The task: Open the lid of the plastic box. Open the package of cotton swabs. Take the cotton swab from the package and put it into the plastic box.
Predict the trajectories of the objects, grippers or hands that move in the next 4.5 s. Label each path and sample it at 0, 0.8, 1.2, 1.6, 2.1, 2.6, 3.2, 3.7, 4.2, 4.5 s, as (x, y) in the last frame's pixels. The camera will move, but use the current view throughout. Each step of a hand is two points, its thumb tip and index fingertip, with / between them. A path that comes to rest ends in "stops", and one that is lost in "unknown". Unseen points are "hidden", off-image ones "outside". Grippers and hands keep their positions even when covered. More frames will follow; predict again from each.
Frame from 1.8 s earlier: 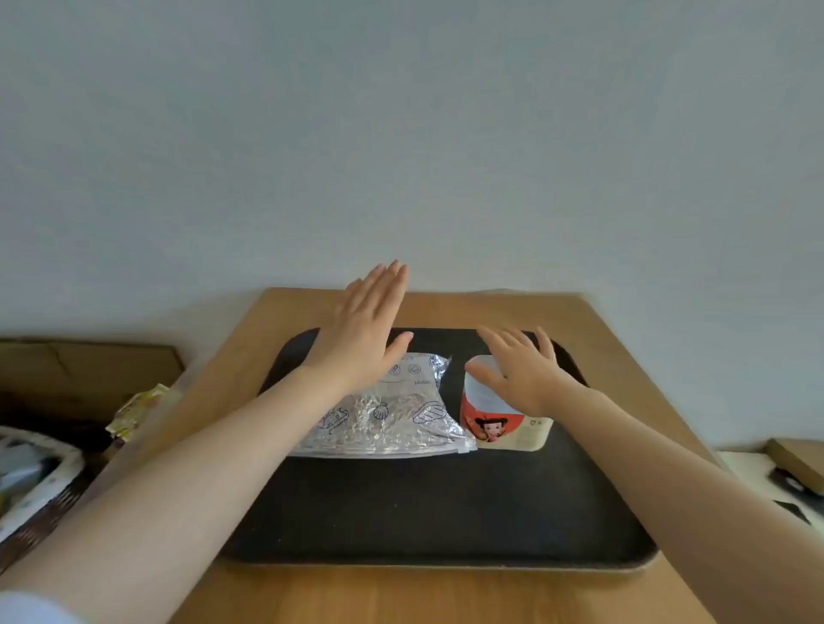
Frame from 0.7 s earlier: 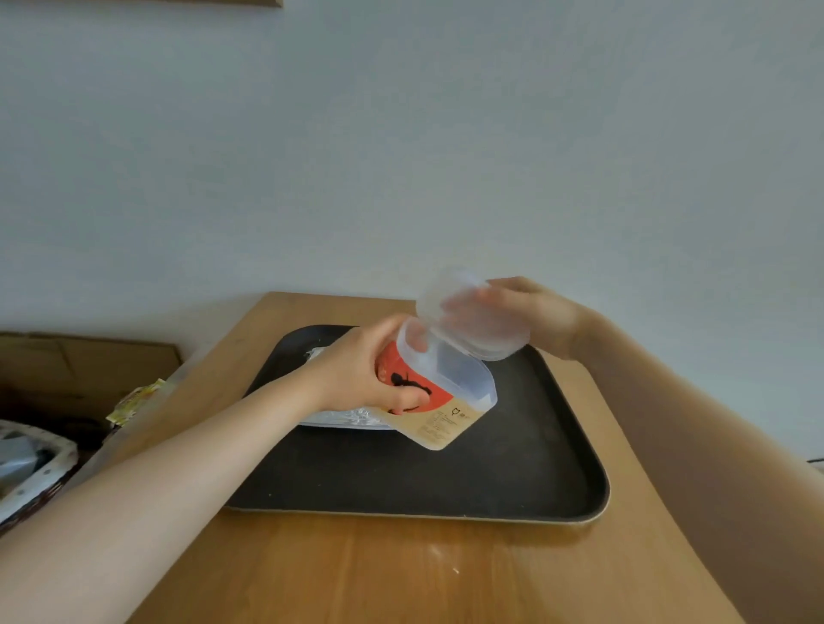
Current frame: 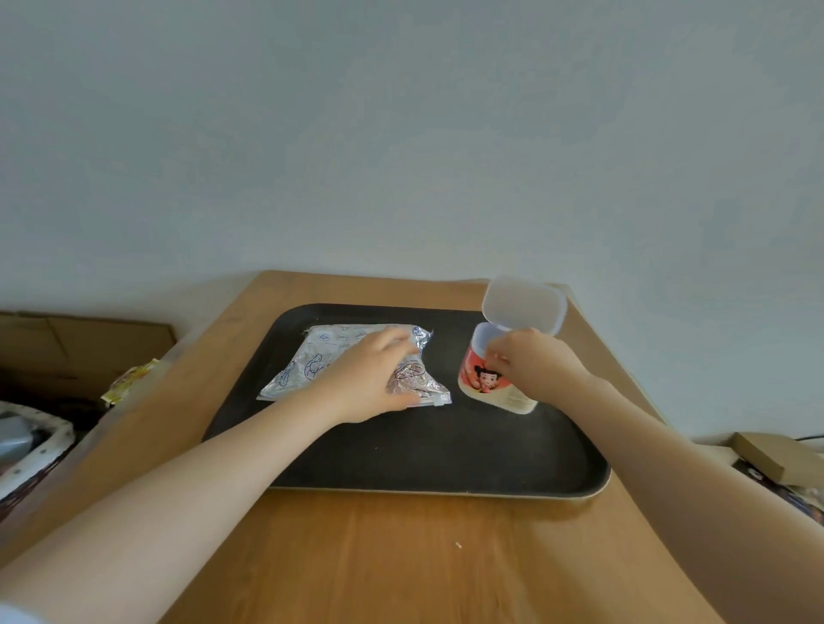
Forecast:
clear zip bag of cotton swabs: (354, 367) (356, 344) (373, 347) (374, 343) (374, 357) (388, 356) (385, 339) (386, 342) (379, 345) (378, 345)
left hand: (423, 393)/(422, 337) (412, 347)/(404, 334) (357, 328)/(346, 328) (336, 320)/(326, 325) (338, 343)/(329, 346) (385, 348)/(387, 354) (376, 364)/(357, 260) (369, 386)/(369, 285) (350, 381)/(351, 298) (352, 378)/(347, 299)
right hand: (509, 363)/(483, 354) (431, 343)/(429, 332) (457, 328)/(457, 326) (439, 351)/(426, 335) (423, 365)/(424, 344) (419, 381)/(416, 363) (416, 429)/(409, 400) (367, 372)/(361, 361) (359, 374)/(357, 347) (359, 369)/(362, 354)

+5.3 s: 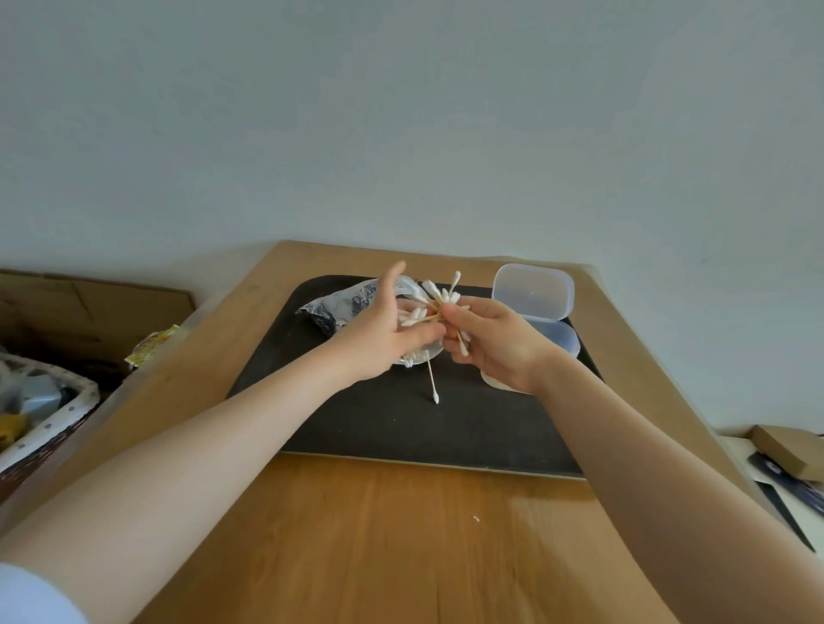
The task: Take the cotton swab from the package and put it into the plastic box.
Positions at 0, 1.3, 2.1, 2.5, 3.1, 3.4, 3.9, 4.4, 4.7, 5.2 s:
bunch of cotton swabs: (438, 309) (435, 332) (432, 294) (423, 292) (439, 307) (415, 301) (434, 321) (460, 323) (464, 319) (509, 310)
left hand: (445, 323)/(410, 260) (459, 341)/(447, 356) (444, 295)/(444, 319) (410, 278)/(427, 298) (451, 303)/(467, 308) (426, 290)/(441, 314) (446, 347)/(443, 358) (480, 322)/(478, 316) (439, 281)/(456, 311) (489, 283)/(498, 309)
right hand: (438, 306)/(431, 325) (427, 344)/(423, 290) (439, 316)/(426, 294) (428, 305)/(412, 296) (431, 328)/(438, 300) (417, 330)/(450, 276) (419, 301)/(421, 299) (464, 299)/(468, 320) (472, 297)/(478, 311) (508, 291)/(513, 302)

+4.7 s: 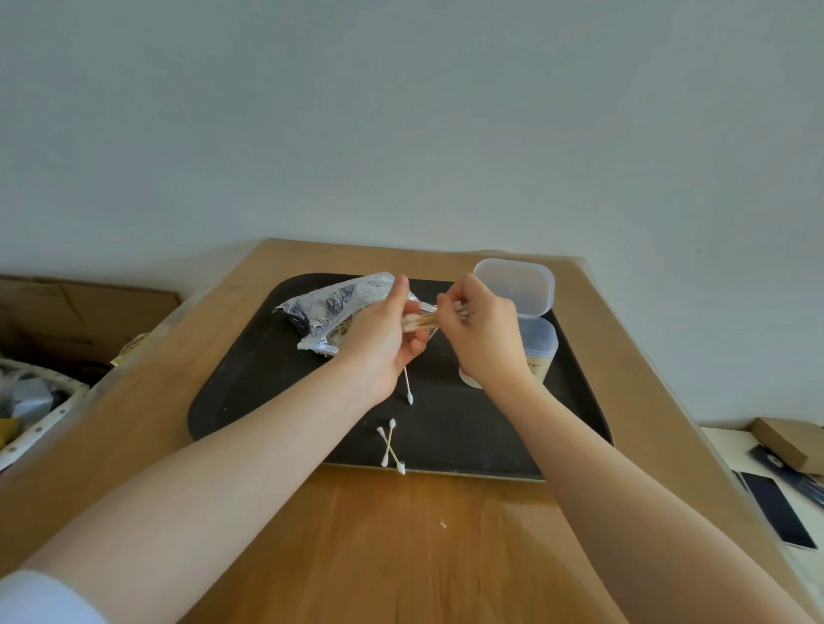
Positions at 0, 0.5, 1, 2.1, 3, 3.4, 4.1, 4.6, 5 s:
bunch of cotton swabs: (431, 318) (475, 309) (485, 310) hidden (524, 342) stops
pair of cotton swabs: (389, 445) (389, 445) (389, 445) (389, 445) (384, 357) (409, 338) hidden hidden hidden
single cotton swab: (408, 383) (408, 383) (408, 383) (408, 383) (408, 373) (423, 331) hidden hidden hidden
left hand: (406, 279)/(424, 309) (460, 280)/(469, 306) (472, 303)/(488, 309) (468, 324)/(468, 294) (375, 357)/(383, 360) (410, 344)/(419, 364) (356, 331)/(358, 328) (328, 303)/(347, 271) (322, 310)/(341, 277)
right hand: (440, 295)/(447, 309) (478, 287)/(483, 299) (491, 304)/(492, 298) (490, 345)/(500, 337) (404, 362)/(405, 370) (409, 340)/(413, 343) (391, 354)/(379, 343) (370, 347)/(327, 309) (355, 337)/(343, 319)

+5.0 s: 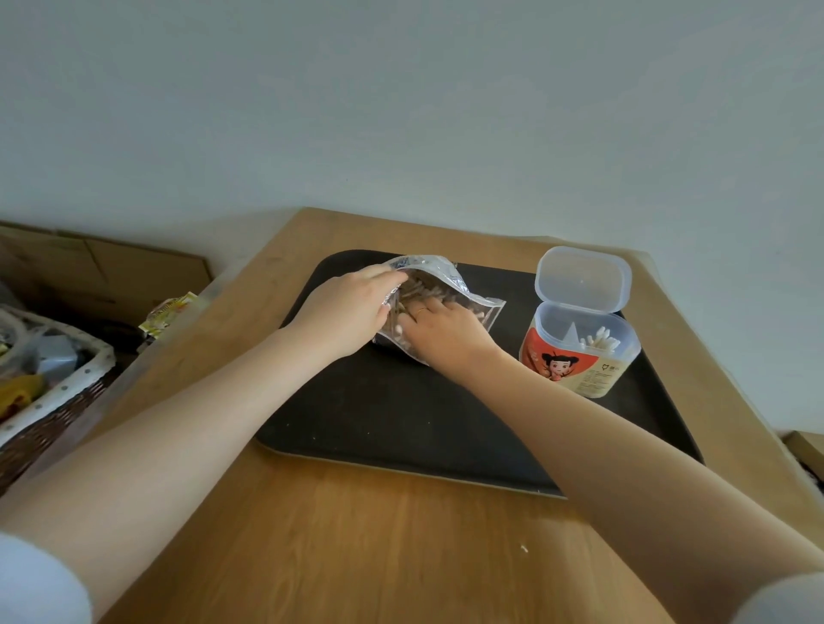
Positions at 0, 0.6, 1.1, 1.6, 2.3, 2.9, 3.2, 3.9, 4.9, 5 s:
bunch of cotton swabs: hidden (501, 342) (511, 315) (499, 296) (485, 306) (474, 315) (478, 314) (477, 318) (494, 346) (496, 347)
left hand: (384, 296)/(405, 261) (464, 326)/(468, 299) (515, 324)/(513, 311) (503, 334)/(521, 312) (500, 313)/(510, 342) (481, 301)/(489, 332) (485, 334)/(486, 346) (489, 324)/(495, 346) (506, 349)/(505, 371) (515, 360)/(510, 379)
right hand: (415, 327)/(400, 305) (490, 331)/(490, 351) (501, 303)/(479, 319) (490, 285)/(468, 294) (510, 284)/(449, 299) (490, 305)/(456, 297) (515, 289)/(506, 272) (470, 330)/(486, 267) (493, 304)/(485, 328) (493, 311)/(489, 333)

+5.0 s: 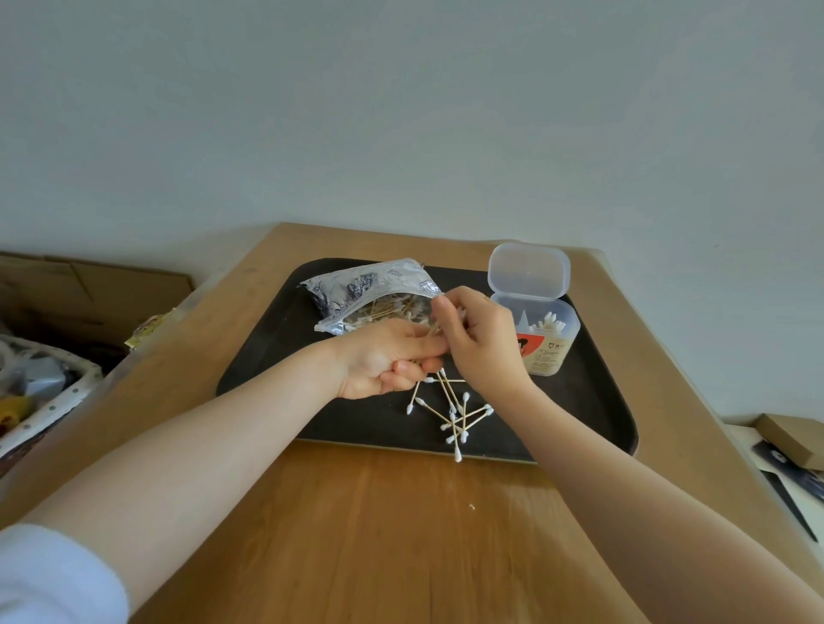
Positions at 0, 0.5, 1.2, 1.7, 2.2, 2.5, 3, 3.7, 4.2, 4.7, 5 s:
plastic box with red label and hinged lid: (533, 336) (533, 336) (533, 336) (527, 328) (513, 330) (511, 328) (501, 318) (514, 320) stops
bunch of cotton swabs: (548, 331) (548, 331) (548, 331) (548, 331) (520, 345) hidden hidden hidden hidden hidden hidden
bunch of cotton swabs: (438, 328) (439, 325) (510, 298) (569, 288) (580, 320) (536, 322) (515, 328) (526, 319) (533, 313) stops
small bunch of cotton swabs: (452, 410) (452, 410) (452, 410) (452, 410) (452, 410) (452, 410) (452, 410) (452, 410) (452, 410) (459, 409) (441, 394)
left hand: (454, 338)/(452, 356) (419, 272)/(450, 322) (486, 272)/(497, 283) (499, 292)/(520, 278) (495, 328)/(517, 271) (506, 342)/(514, 266) (497, 334)/(489, 257) (511, 295)/(499, 264) (440, 398)/(433, 335) (461, 432)/(432, 367) (425, 391)/(417, 373)
right hand: (433, 296)/(433, 317) (448, 288)/(452, 306) (516, 284)/(514, 285) (583, 273)/(575, 279) (598, 303)/(586, 310) (552, 309)/(548, 310) (529, 324)/(530, 313) (528, 328)/(532, 321) (462, 377)/(451, 343) (470, 427)/(444, 376) (461, 394)/(451, 377)

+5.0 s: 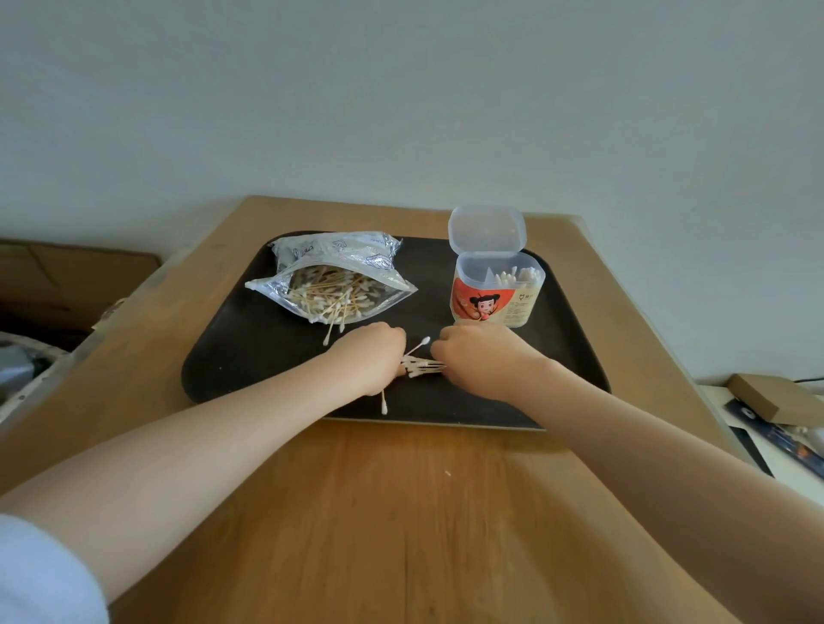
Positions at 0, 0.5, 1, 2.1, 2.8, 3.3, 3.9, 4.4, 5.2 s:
small bunch of cotton swabs: (418, 365) (423, 333) (414, 296) (326, 260) (315, 219) (317, 231) (399, 242) (409, 280) (410, 263)
small bunch of cotton swabs: hidden hidden hidden hidden hidden hidden (421, 278) (418, 298) (441, 272)
left hand: (402, 363)/(394, 346) (383, 344)/(382, 335) (393, 288)/(399, 298) (318, 250)/(320, 275) (322, 223)/(311, 218) (326, 237)/(312, 231) (414, 235)/(408, 256) (433, 311)/(435, 304) (420, 264)/(435, 266)
right hand: (438, 364)/(428, 348) (445, 344)/(440, 333) (399, 308)/(397, 318) (381, 313)/(362, 304) (343, 288)/(332, 263) (351, 288)/(348, 282) (449, 290)/(438, 294) (431, 300)/(421, 300) (440, 257)/(424, 261)

